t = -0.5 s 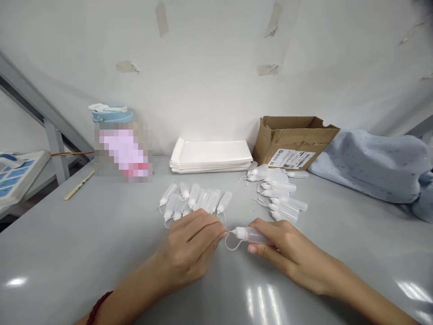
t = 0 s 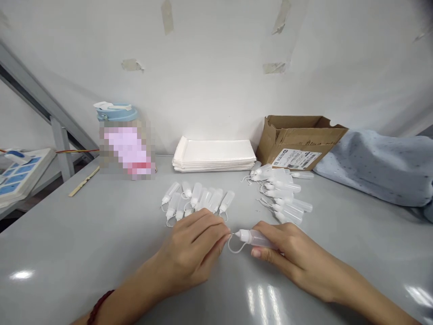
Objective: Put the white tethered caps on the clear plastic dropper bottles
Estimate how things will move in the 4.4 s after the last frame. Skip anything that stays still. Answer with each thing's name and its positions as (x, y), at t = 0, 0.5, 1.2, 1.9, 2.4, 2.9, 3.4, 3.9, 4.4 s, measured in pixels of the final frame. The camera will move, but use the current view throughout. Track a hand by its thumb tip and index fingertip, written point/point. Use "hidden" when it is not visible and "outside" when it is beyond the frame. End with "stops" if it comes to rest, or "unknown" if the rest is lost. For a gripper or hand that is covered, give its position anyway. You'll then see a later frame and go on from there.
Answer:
clear dropper bottle with white cap: (254, 237) (254, 244) (179, 184) (168, 193) (168, 198) stops
clear dropper bottle with white cap: (286, 219) (286, 219) (286, 219) (287, 218) (280, 232) (263, 255) (262, 246) (264, 230) (266, 236)
left hand: (222, 234)/(232, 236) (223, 244)/(233, 251) (166, 192)/(166, 199) (167, 202)/(157, 221) (212, 218)/(206, 228) (230, 228)/(233, 222) (229, 225)/(226, 242) (226, 223)/(229, 229) (227, 221)/(227, 231)
right hand: (252, 245)/(265, 256) (250, 250)/(265, 260) (272, 209)/(277, 207) (279, 220)/(286, 223) (270, 237)/(269, 240) (253, 249)/(259, 262) (251, 252)/(254, 254) (258, 227)/(257, 242) (257, 232)/(255, 245)

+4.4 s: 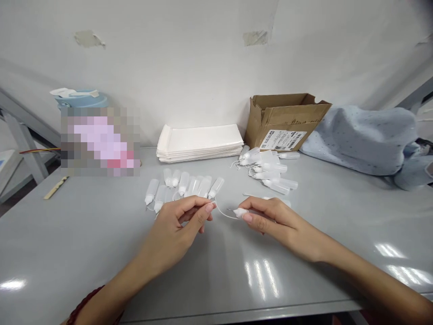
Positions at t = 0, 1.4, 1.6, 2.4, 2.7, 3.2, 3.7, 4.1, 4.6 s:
clear dropper bottle with white cap: (249, 216) (252, 200) (250, 201) (246, 222) (246, 221) (248, 226) (245, 231) (245, 224) (246, 229)
left hand: (213, 206)/(215, 216) (223, 236)/(224, 247) (226, 238)/(226, 248) (219, 223)/(223, 229) (217, 222)/(223, 227) (216, 230)/(225, 231) (218, 230)/(218, 243) (218, 224)/(222, 232) (220, 226)/(222, 239)
right hand: (242, 213)/(242, 226) (246, 192)/(251, 213) (244, 193)/(248, 215) (240, 221)/(233, 232) (240, 220)/(232, 230) (239, 227)/(238, 239) (236, 230)/(230, 243) (237, 225)/(233, 238) (236, 231)/(234, 241)

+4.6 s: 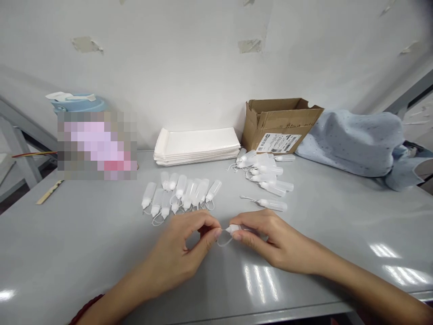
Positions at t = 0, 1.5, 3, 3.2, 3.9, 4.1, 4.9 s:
clear dropper bottle with white cap: (242, 231) (174, 171) (141, 197) stops
clear dropper bottle with white cap: (273, 205) (273, 205) (245, 225) (245, 224) (244, 226) (244, 227) (244, 232)
left hand: (217, 229)/(218, 242) (155, 187)/(156, 195) (212, 220)/(217, 226) (216, 224)/(221, 231) (216, 223)/(221, 232) (216, 226)/(221, 233) (216, 234)/(223, 239)
right hand: (233, 233)/(231, 244) (248, 205)/(246, 195) (247, 230)/(231, 216) (247, 230)/(232, 218) (247, 232)/(230, 223) (247, 233)/(231, 224) (242, 238)/(231, 239)

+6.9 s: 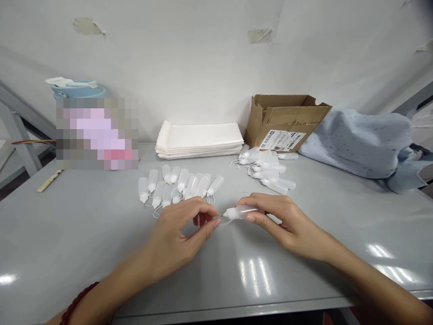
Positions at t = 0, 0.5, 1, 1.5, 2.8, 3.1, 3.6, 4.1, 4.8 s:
clear dropper bottle with white cap: (240, 212) (237, 215) (236, 217) (238, 211) (160, 174) stops
clear dropper bottle with white cap: (284, 183) (284, 183) (284, 183) (284, 183) (279, 190) (272, 185) (248, 216) (246, 215) (245, 221)
clear dropper bottle with white cap: (275, 186) (275, 186) (275, 186) (275, 186) (264, 195) (248, 193) (219, 223) (228, 214) (226, 210)
left hand: (216, 219)/(219, 223) (215, 219)/(220, 228) (213, 221)/(220, 225) (212, 218)/(218, 222) (167, 183)/(155, 200) (192, 197)/(186, 210) (211, 217)/(220, 208) (213, 218)/(221, 222) (217, 223)/(225, 225)
right hand: (248, 216)/(236, 211) (245, 220)/(232, 213) (241, 223)/(229, 216) (244, 215)/(232, 208) (281, 196)/(277, 194) (271, 191)/(267, 194) (250, 219)/(237, 223) (249, 215)/(240, 226) (246, 223)/(239, 234)

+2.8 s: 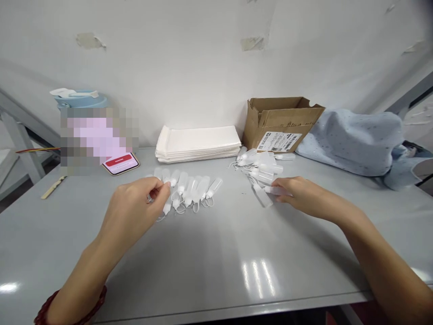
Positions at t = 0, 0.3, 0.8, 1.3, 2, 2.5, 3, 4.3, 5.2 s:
clear dropper bottle with white cap: (277, 190) (268, 186) (244, 216) (241, 215) (241, 221) (241, 221) (240, 219) stops
clear dropper bottle with white cap: (262, 196) (246, 194) (218, 224) (228, 215) (224, 209) stops
left hand: (167, 186)/(155, 204) (191, 200)/(185, 212) (210, 218)/(218, 210) (212, 219)/(220, 223) (215, 224)/(223, 226) (214, 223)/(222, 222) (213, 222)/(219, 223) (215, 223)/(220, 228) (217, 225)/(224, 232)
right hand: (279, 196)/(276, 194) (268, 191)/(265, 195) (247, 219)/(236, 224) (246, 216)/(238, 226) (243, 223)/(238, 234) (242, 223)/(238, 235) (242, 221)/(239, 234) (245, 222)/(231, 211) (246, 223)/(229, 216)

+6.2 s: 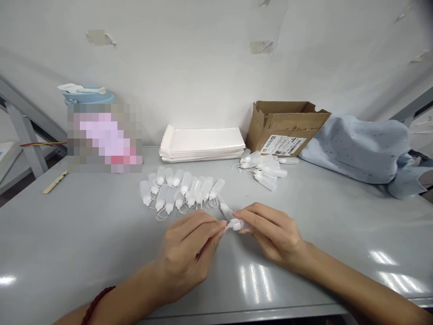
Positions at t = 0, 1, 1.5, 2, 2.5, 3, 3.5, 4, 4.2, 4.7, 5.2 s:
clear dropper bottle with white cap: (244, 225) (246, 223) (182, 165) (164, 177) stops
clear dropper bottle with white cap: (227, 211) (227, 211) (227, 211) (243, 204) (246, 208) (243, 214) (243, 216) (243, 214) (244, 215) (242, 219) (243, 216)
left hand: (221, 230)/(232, 231) (218, 227)/(230, 228) (164, 182)/(167, 186) (178, 193)/(159, 215) (206, 208)/(210, 204) (213, 213)/(219, 217) (212, 213)/(218, 219) (213, 214)/(218, 220) (213, 216)/(220, 221) (216, 219)/(223, 225) (216, 218)/(220, 224)
right hand: (248, 225)/(232, 217) (247, 225)/(233, 217) (232, 223)/(233, 195) (245, 209)/(237, 201) (251, 215)/(240, 204) (251, 220)/(238, 210) (250, 220)/(236, 211) (250, 220)/(236, 211) (251, 220)/(236, 211) (249, 225)/(233, 216) (249, 221)/(235, 210)

